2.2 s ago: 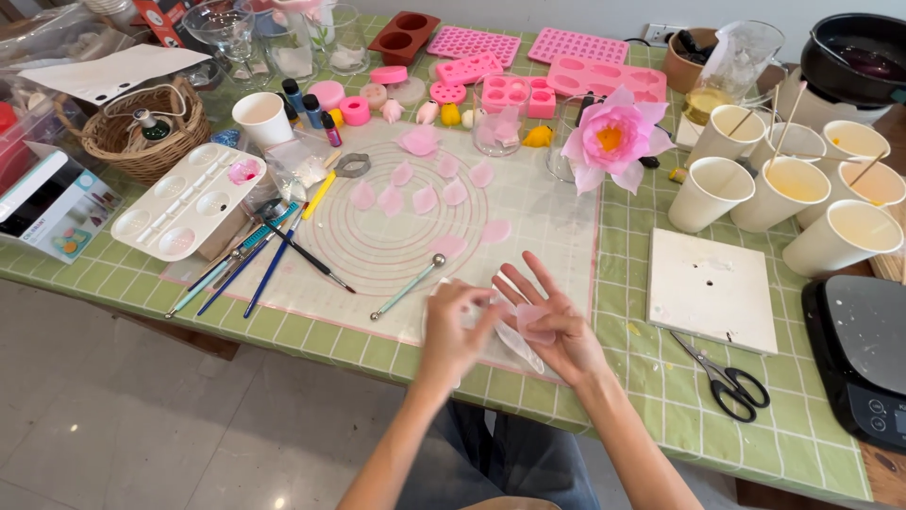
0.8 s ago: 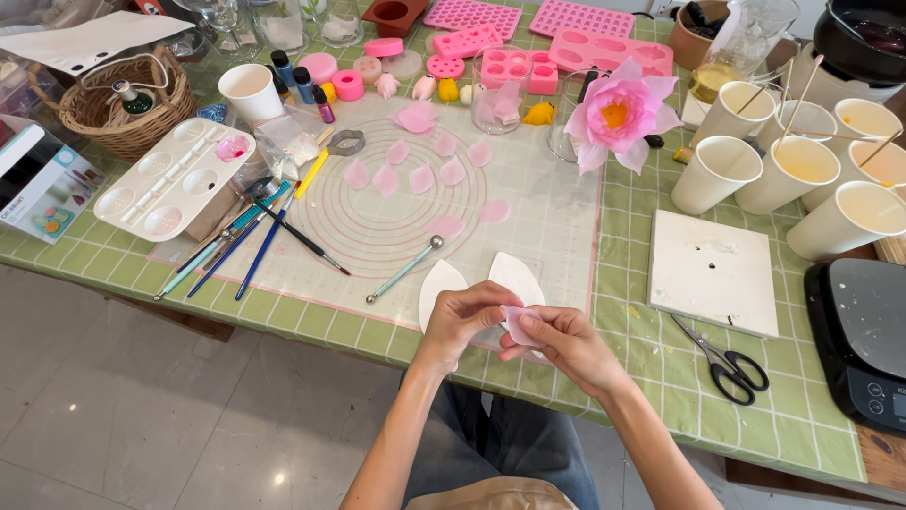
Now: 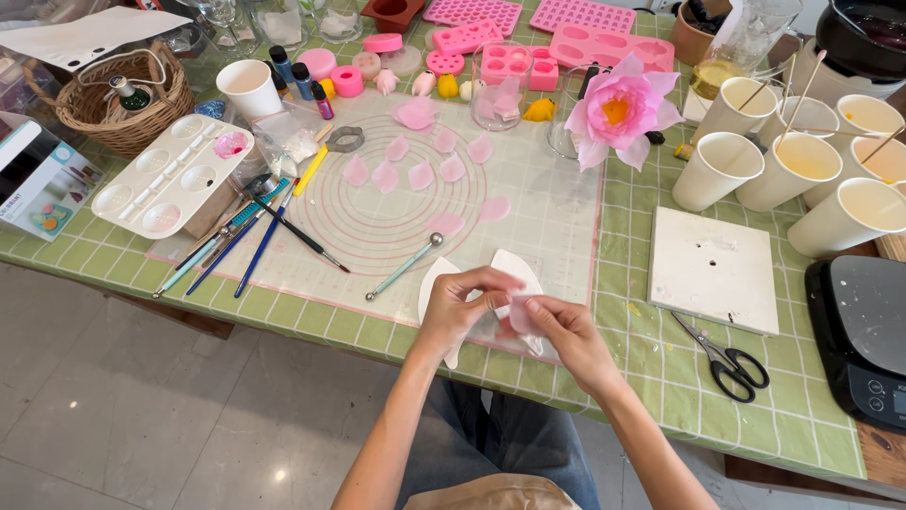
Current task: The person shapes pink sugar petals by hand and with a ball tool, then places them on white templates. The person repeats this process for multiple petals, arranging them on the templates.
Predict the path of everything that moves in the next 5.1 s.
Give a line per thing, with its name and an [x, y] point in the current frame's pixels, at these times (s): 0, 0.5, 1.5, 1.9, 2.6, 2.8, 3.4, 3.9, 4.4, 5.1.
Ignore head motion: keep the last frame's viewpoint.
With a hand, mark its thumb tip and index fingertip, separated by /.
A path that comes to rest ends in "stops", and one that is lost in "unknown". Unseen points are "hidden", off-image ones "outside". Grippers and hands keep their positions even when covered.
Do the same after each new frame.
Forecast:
pink sugar petal: [525, 315] [533, 290] [379, 209] [394, 208] stops
pink sugar petal: [446, 224] [446, 224] [446, 224] [446, 224] [454, 213] [456, 210] [463, 200] [521, 305] [531, 312] [523, 310]
left hand: [511, 300]/[516, 287] [521, 298]/[515, 295] [375, 214]/[368, 220] [382, 201]/[364, 194] [454, 220]/[458, 219] [446, 223]/[456, 215] [461, 183]/[461, 169] [519, 286]/[514, 284] [517, 328]/[530, 318] [512, 340]/[523, 328]
right hand: [533, 308]/[510, 309] [545, 296]/[543, 279] [548, 293]/[538, 284] [546, 295]/[534, 288] [548, 296]/[535, 290] [547, 297]/[535, 292] [554, 293]/[542, 287] [566, 306]/[557, 295] [570, 314]/[559, 305] [552, 332]/[546, 311]

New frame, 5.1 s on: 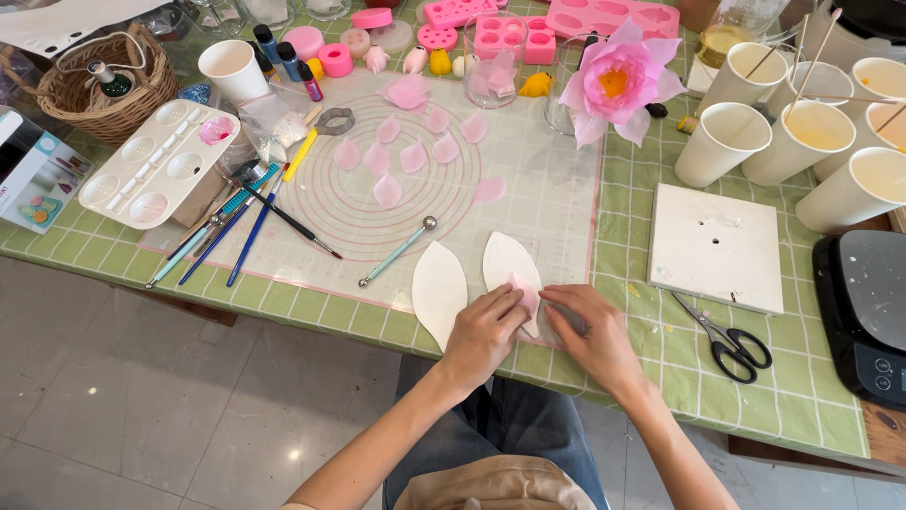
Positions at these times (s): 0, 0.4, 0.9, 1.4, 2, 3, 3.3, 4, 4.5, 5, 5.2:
white leaf-shaped veiner template: [439, 290] [439, 290] [445, 292] [497, 275] [519, 280] [522, 272] [521, 271] [520, 278] [517, 276] [518, 265] [520, 263]
left hand: [513, 323]/[523, 311] [524, 346]/[522, 312] [447, 297]/[431, 270] [480, 274]/[458, 248] [510, 287]/[492, 252] [518, 320]/[517, 315] [520, 320]/[519, 311] [522, 313]/[521, 304] [518, 311]/[518, 298] [519, 304]/[511, 298] [518, 301]/[512, 294]
right hand: [553, 314]/[547, 293] [542, 326]/[539, 301] [534, 316]/[540, 297] [530, 275]/[523, 270] [549, 284]/[548, 276] [568, 331]/[544, 308] [551, 335]/[545, 303] [545, 325]/[543, 297] [547, 312]/[542, 292] [541, 316]/[542, 285] [550, 305]/[543, 287]

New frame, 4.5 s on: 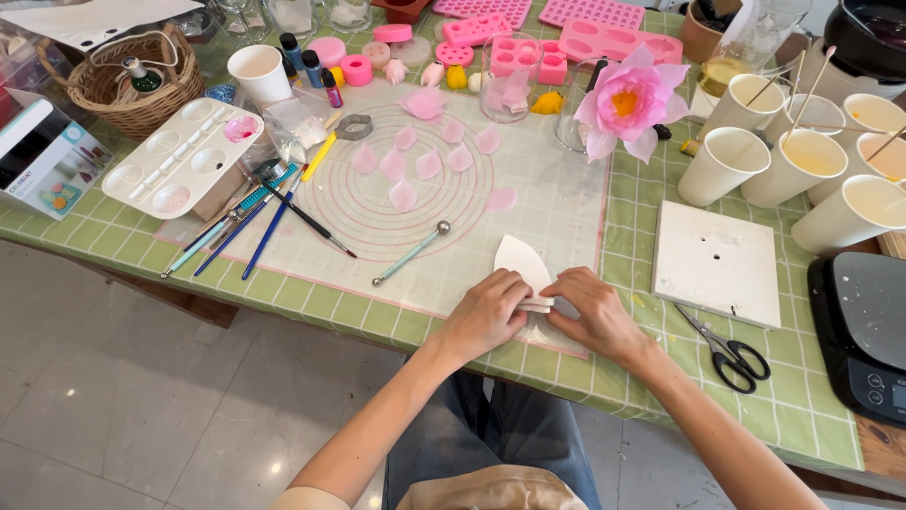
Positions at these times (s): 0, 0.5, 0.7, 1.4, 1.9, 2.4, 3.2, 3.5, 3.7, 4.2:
white leaf-shaped veiner template: [528, 288] [521, 244] [523, 235] [533, 208] [540, 205] [539, 219] [556, 215] [555, 229] [554, 232] [540, 231]
left hand: [523, 312]/[524, 299] [524, 305]/[517, 299] [523, 302]/[518, 295] [541, 296]/[537, 286] [546, 309]/[529, 281] [513, 292]/[514, 287] [539, 298]/[530, 287] [532, 297]/[531, 295] [541, 314]/[531, 285] [513, 293]/[517, 289]
right hand: [550, 314]/[547, 295] [545, 318]/[548, 287] [554, 308]/[548, 290] [552, 300]/[543, 283] [554, 301]/[541, 280] [543, 319]/[540, 280] [559, 294]/[547, 283] stops

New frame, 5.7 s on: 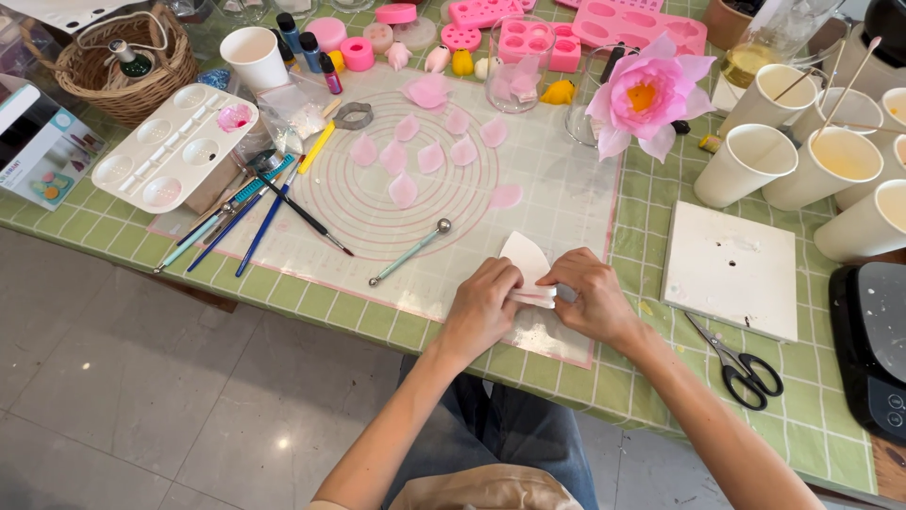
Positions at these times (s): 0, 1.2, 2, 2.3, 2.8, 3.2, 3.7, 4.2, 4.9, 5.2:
left hand: [512, 300]/[514, 289] [525, 298]/[522, 281] [521, 300]/[519, 279] [526, 299]/[523, 276] [517, 305]/[514, 282] [510, 295]/[512, 292] [518, 306]/[508, 296] [522, 298]/[524, 295] [533, 318]/[526, 303] [529, 310]/[522, 303]
right hand: [563, 300]/[544, 283] [560, 299]/[536, 279] [553, 301]/[534, 266] [552, 297]/[528, 272] [546, 297]/[529, 271] [554, 301]/[532, 275] [563, 304]/[544, 289] [553, 305]/[541, 290] [554, 309]/[546, 292] [547, 312]/[543, 289]

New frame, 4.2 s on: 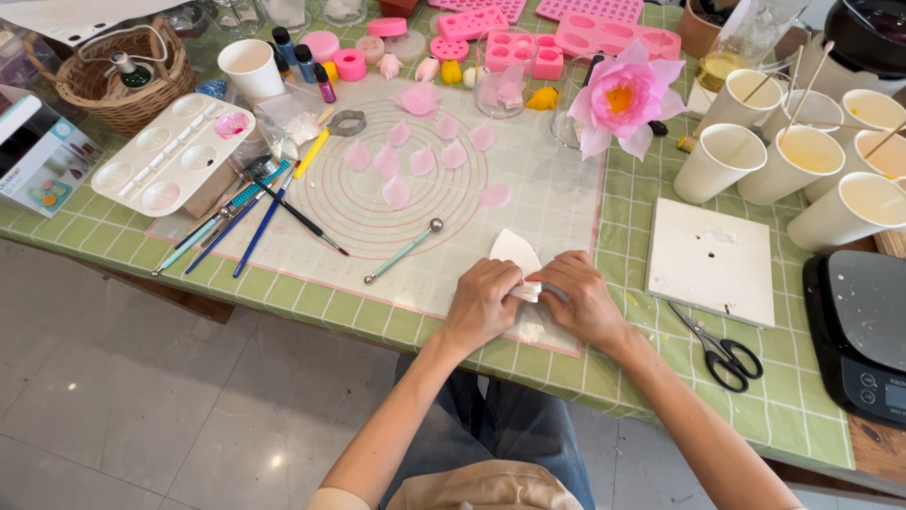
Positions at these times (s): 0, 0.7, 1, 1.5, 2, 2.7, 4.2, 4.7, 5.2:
left hand: [513, 289]/[516, 285] [524, 306]/[517, 291] [520, 299]/[513, 292] [511, 286]/[506, 285] [535, 314]/[523, 285] [543, 303]/[531, 285] [504, 296]/[503, 285] [495, 286]/[500, 284] [513, 291]/[507, 269]

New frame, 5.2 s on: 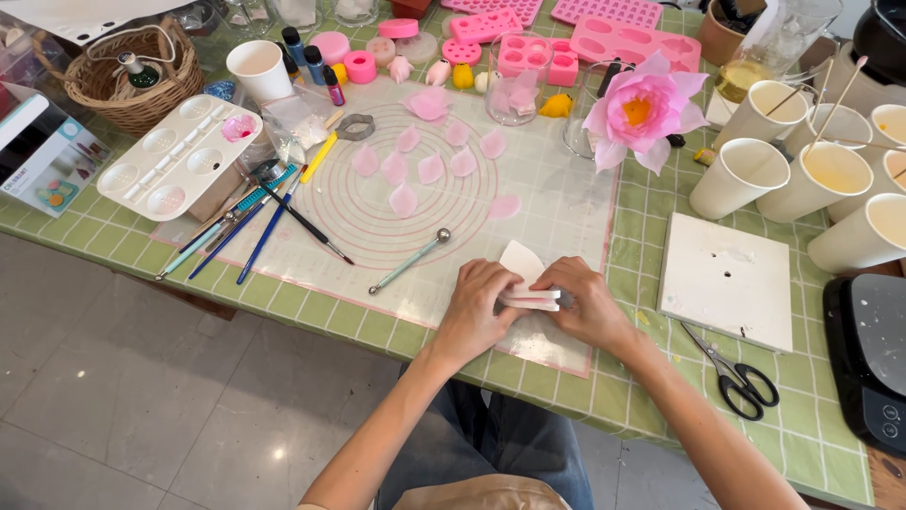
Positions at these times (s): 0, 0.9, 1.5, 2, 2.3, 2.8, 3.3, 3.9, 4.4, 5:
pink sugar petal: [528, 300] [528, 299] [532, 291] [529, 298] [529, 301] [530, 305] [531, 310] [534, 311] [535, 314] [544, 322]
white leaf-shaped veiner template: [525, 275] [526, 276] [528, 272] [528, 279] [530, 287] [529, 297] [517, 268] [478, 294] [465, 311] [465, 311]
left hand: [521, 309]/[514, 287] [507, 297]/[514, 280] [531, 301]/[524, 281] [511, 296]/[513, 283] [502, 295]/[509, 291] [519, 345]/[519, 300] [501, 269]/[503, 267] [486, 321]/[490, 306] [523, 290]/[533, 279] [537, 295]/[535, 290]
right hand: [550, 306]/[538, 288] [561, 296]/[528, 275] [535, 302]/[530, 274] [550, 299]/[531, 276] [576, 311]/[569, 307] [555, 329]/[531, 312] [550, 341]/[532, 310] [546, 341]/[531, 318] [551, 341]/[537, 316] [594, 298]/[579, 304]

